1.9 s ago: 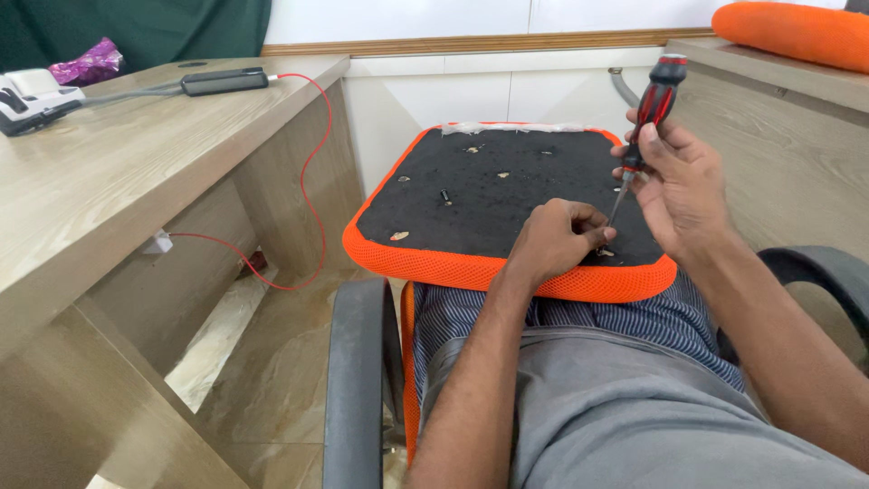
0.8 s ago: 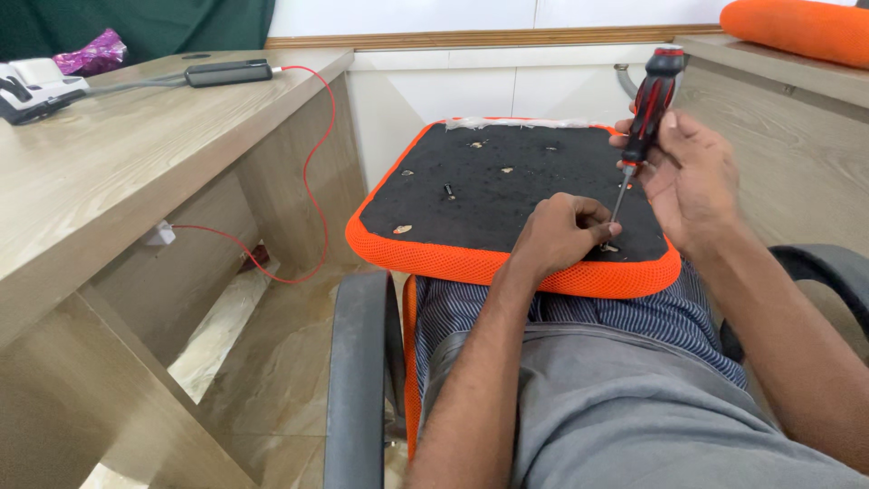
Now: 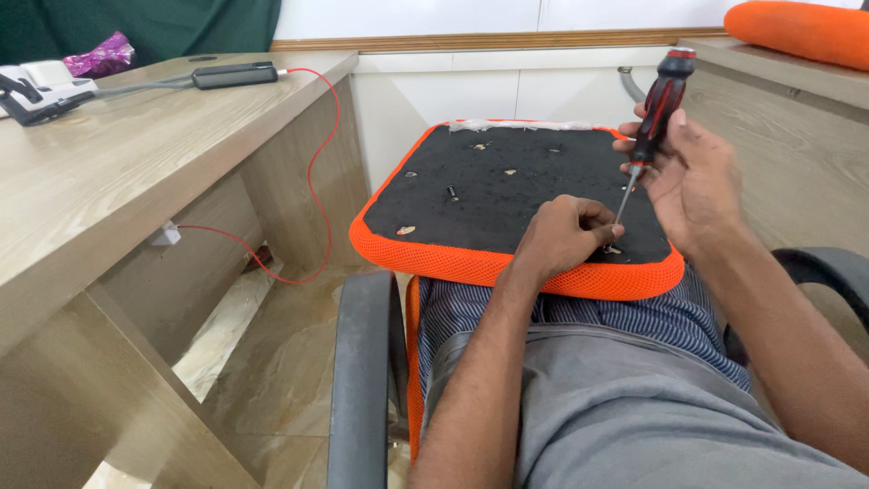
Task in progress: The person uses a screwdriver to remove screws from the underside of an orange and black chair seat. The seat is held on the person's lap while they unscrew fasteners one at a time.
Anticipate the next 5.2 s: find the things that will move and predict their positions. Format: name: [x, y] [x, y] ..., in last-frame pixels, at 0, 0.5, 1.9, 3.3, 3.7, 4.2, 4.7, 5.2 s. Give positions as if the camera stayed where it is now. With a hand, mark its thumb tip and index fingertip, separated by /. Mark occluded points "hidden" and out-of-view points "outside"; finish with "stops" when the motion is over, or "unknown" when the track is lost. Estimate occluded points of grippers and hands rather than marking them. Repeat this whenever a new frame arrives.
right hand: [681, 117]/[645, 115] [660, 123]/[639, 121] [651, 123]/[643, 116] [672, 111]/[638, 106] [665, 114]/[651, 110] [658, 117]/[651, 111] [664, 119]/[641, 117] [672, 117]/[646, 116]

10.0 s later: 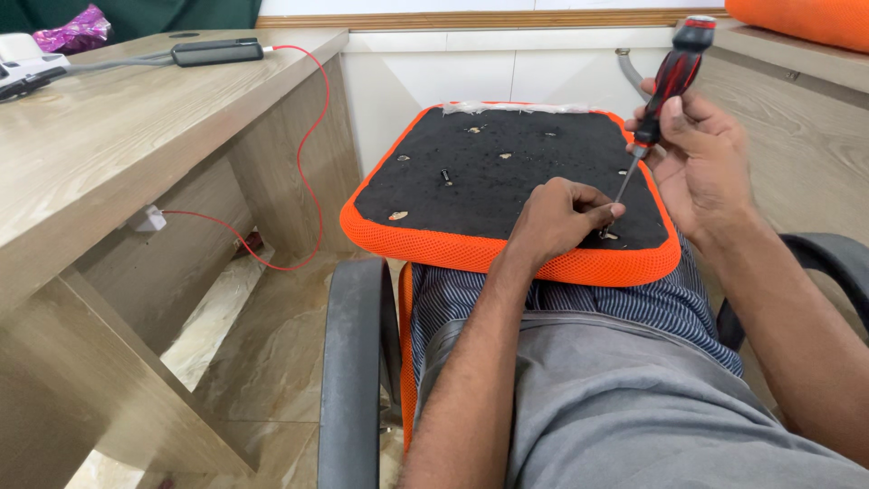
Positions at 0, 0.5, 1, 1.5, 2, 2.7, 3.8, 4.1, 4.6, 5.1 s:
black screw: [602, 231] [606, 225] [610, 220] stops
left hand: [620, 211]/[611, 208] [621, 225]/[612, 212] [608, 233]/[613, 211] stops
right hand: [668, 97]/[644, 85] [674, 103]/[649, 94] [679, 99]/[651, 94] [659, 97]/[645, 88] [661, 99]/[648, 84] [697, 94]/[657, 90] [662, 99]/[647, 82] [688, 97]/[657, 91] [683, 96]/[655, 92] [656, 100]/[650, 87]

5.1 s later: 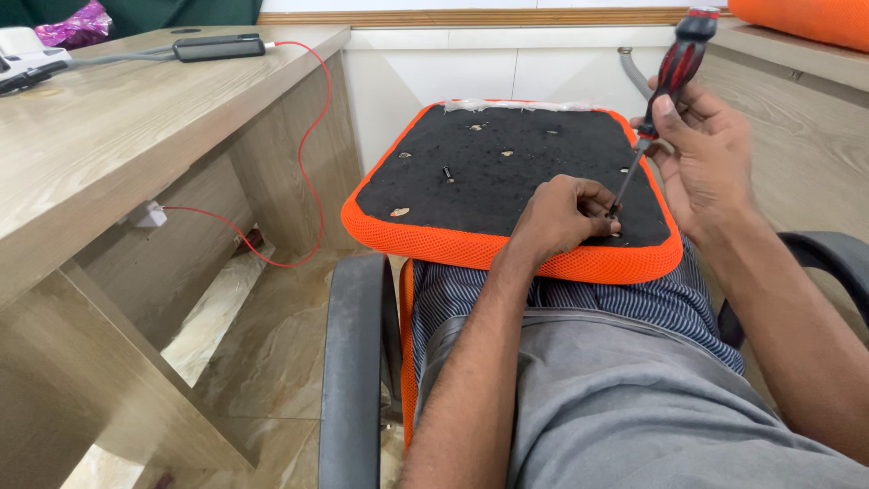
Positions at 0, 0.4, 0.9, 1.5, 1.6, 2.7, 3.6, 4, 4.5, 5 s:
right hand: [659, 97]/[652, 84] [670, 92]/[650, 86] [665, 94]/[651, 82] [682, 96]/[647, 87] [689, 90]/[651, 86] [665, 95]/[645, 85] [665, 91]/[650, 82] [676, 88]/[655, 81] stops

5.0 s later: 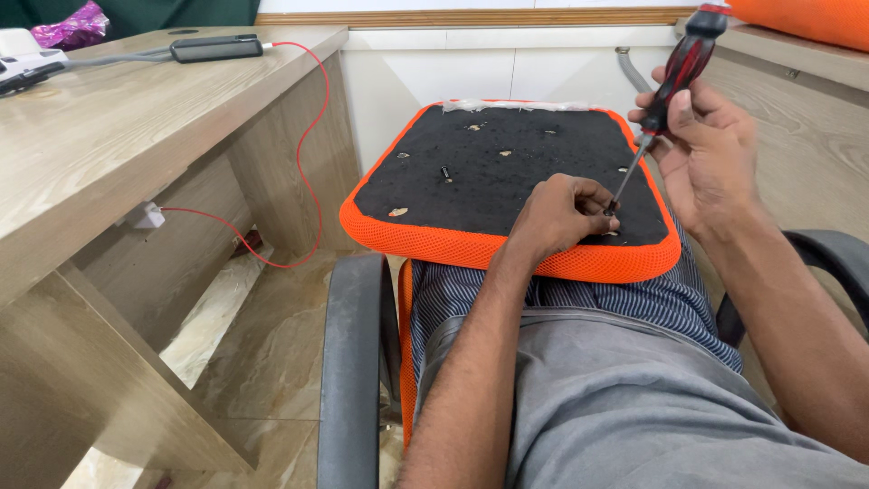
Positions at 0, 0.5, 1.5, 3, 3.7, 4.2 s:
right hand: [675, 90]/[654, 76] [669, 98]/[654, 86] [651, 103]/[649, 88] [667, 109]/[654, 91] [643, 114]/[641, 99] [651, 109]/[646, 94]

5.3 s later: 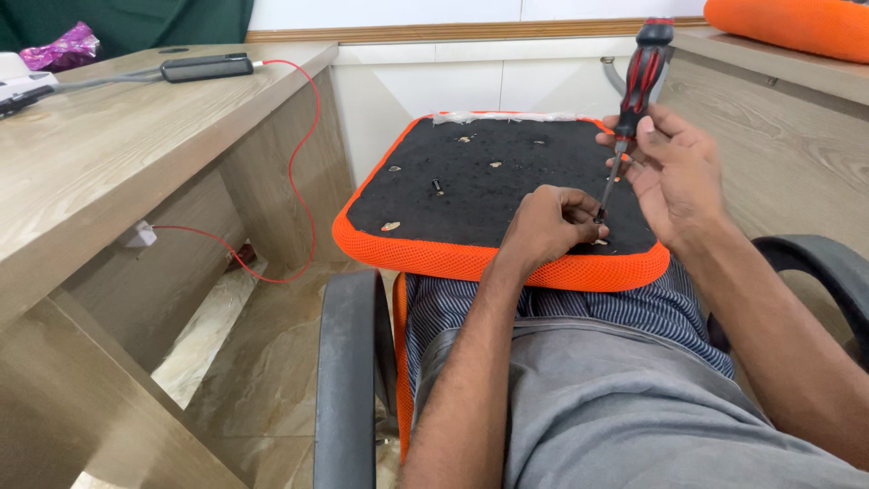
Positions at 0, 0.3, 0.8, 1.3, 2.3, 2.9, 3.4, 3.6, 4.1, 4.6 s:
left hand: [599, 231]/[598, 215] [597, 231]/[596, 213] [600, 234]/[595, 216] [598, 233]/[595, 215] [598, 232]/[593, 213] [592, 228]/[594, 214] [600, 232]/[592, 212] [602, 232]/[590, 218] [600, 232]/[592, 227] [599, 233]/[592, 231]

